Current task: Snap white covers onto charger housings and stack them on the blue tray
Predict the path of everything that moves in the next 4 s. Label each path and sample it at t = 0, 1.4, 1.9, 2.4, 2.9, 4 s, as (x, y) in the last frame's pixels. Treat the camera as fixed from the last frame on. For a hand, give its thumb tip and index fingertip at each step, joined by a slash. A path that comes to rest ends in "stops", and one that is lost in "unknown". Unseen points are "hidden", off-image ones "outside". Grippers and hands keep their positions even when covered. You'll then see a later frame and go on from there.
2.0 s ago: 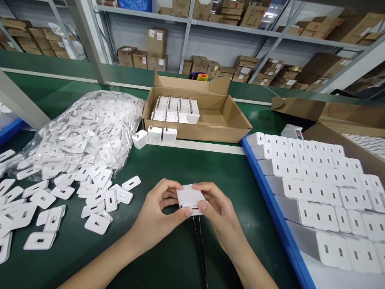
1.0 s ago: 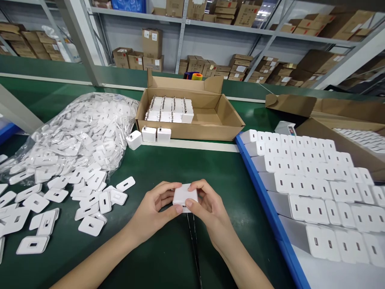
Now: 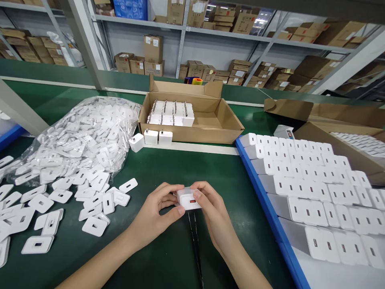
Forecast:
white charger housing: (188, 196) (183, 196) (187, 201) (182, 209) (178, 204) (177, 199)
white slotted charger cover: (191, 201) (184, 203) (187, 196) (192, 191) (187, 198) (177, 200)
left hand: (189, 206)/(188, 190) (185, 199)/(181, 190) (187, 200)/(185, 192) (189, 209)/(186, 208) (188, 205)/(186, 203) (177, 194)/(179, 198)
right hand: (193, 187)/(191, 193) (195, 199)/(186, 185) (189, 193)/(185, 195) (194, 189)/(188, 190) (187, 203)/(180, 200) (178, 204)/(176, 192)

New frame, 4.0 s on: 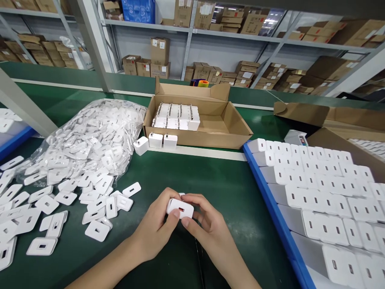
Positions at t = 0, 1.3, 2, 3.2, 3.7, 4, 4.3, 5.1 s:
white charger housing: (180, 209) (184, 216) (190, 215) outside outside hidden hidden hidden
white slotted charger cover: (180, 210) (190, 204) hidden hidden outside hidden hidden hidden
white slotted charger cover: (182, 194) hidden hidden hidden hidden (176, 208) stops
left hand: (180, 204)/(182, 207) (173, 198)/(177, 199) (186, 222)/(190, 197) unknown
right hand: (181, 214)/(179, 201) (185, 211)/(190, 211) (191, 199)/(189, 202) outside outside unknown

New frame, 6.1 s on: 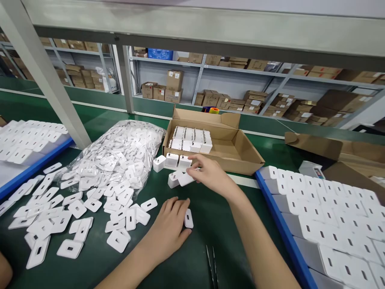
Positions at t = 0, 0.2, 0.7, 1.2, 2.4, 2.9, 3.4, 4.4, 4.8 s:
white charger housing: (186, 177) (178, 202) (168, 190) (160, 181) (190, 237) (205, 258) (189, 245) (193, 234) (197, 225)
white slotted charger cover: hidden hidden hidden hidden (199, 228) (216, 224) (195, 233) (196, 240) (199, 232)
left hand: (190, 226)/(192, 201) (187, 209)/(170, 177) (158, 184)/(163, 184) (157, 180)/(155, 173) (205, 254)/(205, 234) outside/(205, 246) (209, 261)/(196, 238) (195, 239)/(197, 229) (197, 235)/(194, 218)
right hand: (188, 171)/(185, 162) (179, 178)/(169, 173) (157, 212)/(152, 198) (163, 190)/(153, 175) (209, 229)/(198, 226) (217, 229)/(211, 221) (202, 239)/(195, 237) (200, 226)/(187, 218) (205, 223)/(197, 218)

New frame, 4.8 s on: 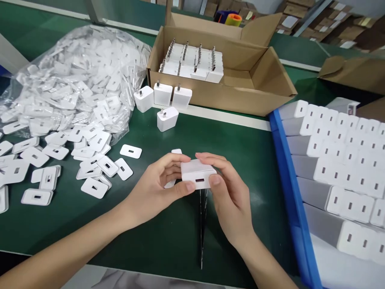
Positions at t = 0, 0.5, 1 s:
white charger housing: (197, 173) (201, 180) (195, 178)
left hand: (197, 183)/(193, 164) (204, 189)/(199, 171) (195, 183)/(188, 163)
right hand: (210, 171)/(197, 164) (211, 175)/(200, 172) (206, 179)/(194, 168)

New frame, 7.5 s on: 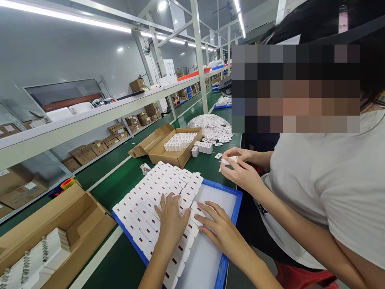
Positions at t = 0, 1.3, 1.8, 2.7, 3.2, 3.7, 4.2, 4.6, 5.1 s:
right hand: (200, 225)/(193, 217) (197, 240)/(188, 239) outside unknown

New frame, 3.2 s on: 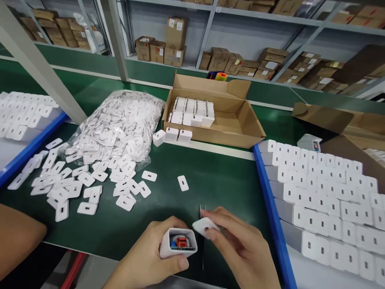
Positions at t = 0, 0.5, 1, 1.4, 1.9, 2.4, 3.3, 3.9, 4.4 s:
white charger housing: (178, 243) (213, 252) (208, 264) (210, 269) (221, 259) (211, 247) (217, 238) (223, 248) (221, 246)
white slotted charger cover: (206, 228) (224, 236) (217, 250) (211, 258) (214, 250) (205, 251) (210, 243) (211, 253) (209, 249)
left hand: (193, 261)/(189, 240) (222, 271)/(222, 233) (219, 283)/(209, 251) outside/(205, 239) (224, 260)/(218, 234) (212, 247)/(211, 243) (211, 228)/(203, 230) (215, 231)/(203, 238) (211, 230)/(200, 236)
right hand: (199, 218)/(190, 214) (234, 241)/(226, 227) (232, 256)/(221, 248) (234, 274)/(223, 264) (217, 264)/(219, 256) (211, 259)/(212, 221) (216, 249)/(213, 232) (215, 255)/(209, 252) (217, 253)/(205, 248)

